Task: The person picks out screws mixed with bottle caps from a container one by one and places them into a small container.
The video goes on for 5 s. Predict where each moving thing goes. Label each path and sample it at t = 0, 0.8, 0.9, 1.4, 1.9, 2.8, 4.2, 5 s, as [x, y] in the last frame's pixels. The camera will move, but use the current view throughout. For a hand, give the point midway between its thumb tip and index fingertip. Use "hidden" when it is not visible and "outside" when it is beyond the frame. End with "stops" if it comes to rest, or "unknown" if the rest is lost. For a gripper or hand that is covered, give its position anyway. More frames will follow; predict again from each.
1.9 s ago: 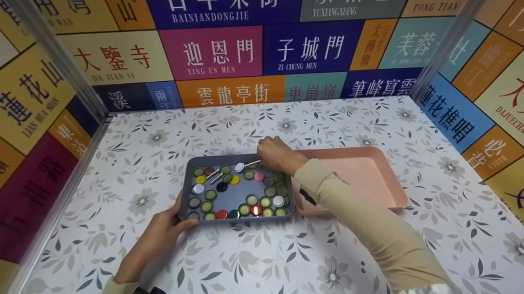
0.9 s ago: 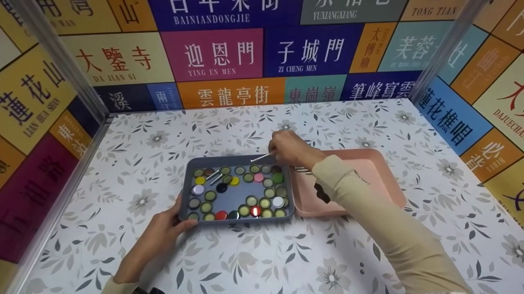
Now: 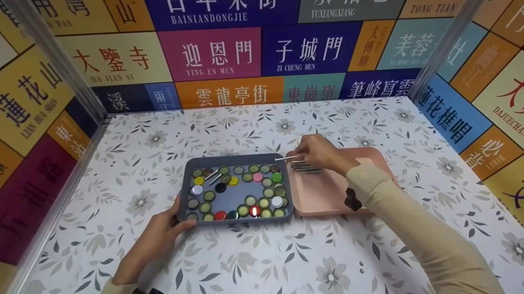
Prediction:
long silver screw: [286, 158] [301, 165] [302, 165] [305, 170] [305, 174] [305, 174] hidden hidden
right hand: [300, 152] [315, 160] [317, 162] [320, 165] [319, 168] [319, 171] [288, 163] [257, 163]

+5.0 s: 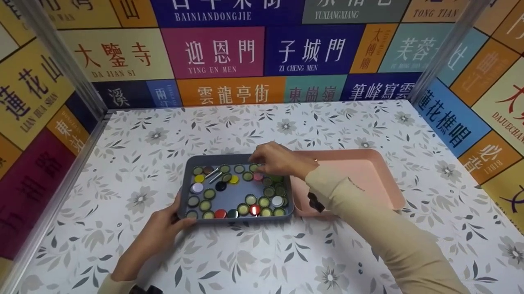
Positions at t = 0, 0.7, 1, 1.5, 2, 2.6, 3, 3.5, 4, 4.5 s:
short silver screw: [215, 176] [215, 176] [215, 176] [215, 176] [215, 176] [214, 178] [214, 178] [214, 178] [219, 174] [229, 167]
right hand: [258, 163] [240, 164] [235, 165] [228, 167] [224, 169] [222, 171] [222, 172] [223, 172] [228, 169] [237, 163]

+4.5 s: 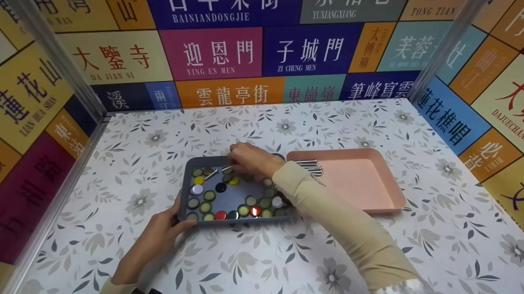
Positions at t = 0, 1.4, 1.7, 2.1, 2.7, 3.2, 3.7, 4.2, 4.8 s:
short silver screw: [228, 168] [262, 161] [273, 162] [284, 162] [301, 166] [308, 171] [313, 177] stops
right hand: [237, 164] [271, 158] [283, 158] [295, 158] [310, 162] [317, 169] [321, 173] stops

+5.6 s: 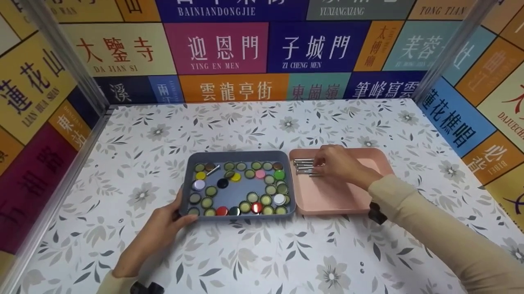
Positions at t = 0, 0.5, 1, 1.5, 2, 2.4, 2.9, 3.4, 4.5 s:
right hand: [318, 165] [302, 161] [278, 160] [265, 159] [249, 160] [238, 160] [229, 160] [224, 161] [220, 164]

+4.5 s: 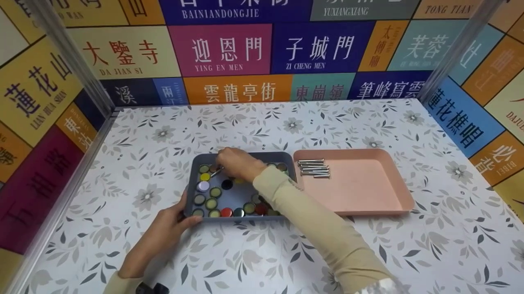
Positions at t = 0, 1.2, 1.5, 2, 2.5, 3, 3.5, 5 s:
short silver screw: [216, 171] [216, 175] [216, 175] [221, 169] [231, 161] [242, 158] [255, 155] [292, 161]
right hand: [224, 166] [226, 167] [227, 167] [233, 162] [242, 159] [256, 155] [269, 152] [304, 159]

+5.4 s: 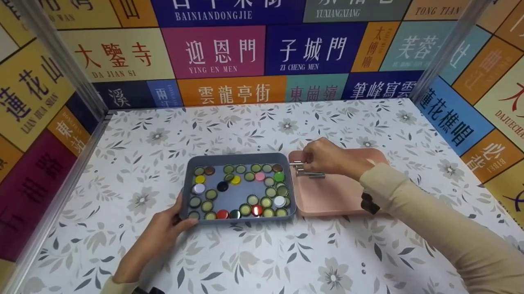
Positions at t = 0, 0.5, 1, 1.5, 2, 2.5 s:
short silver screw: [296, 163] [304, 169] [310, 175] [314, 180] [315, 180] hidden
right hand: [309, 162] [317, 165] [321, 173] [325, 177] [326, 176] unknown

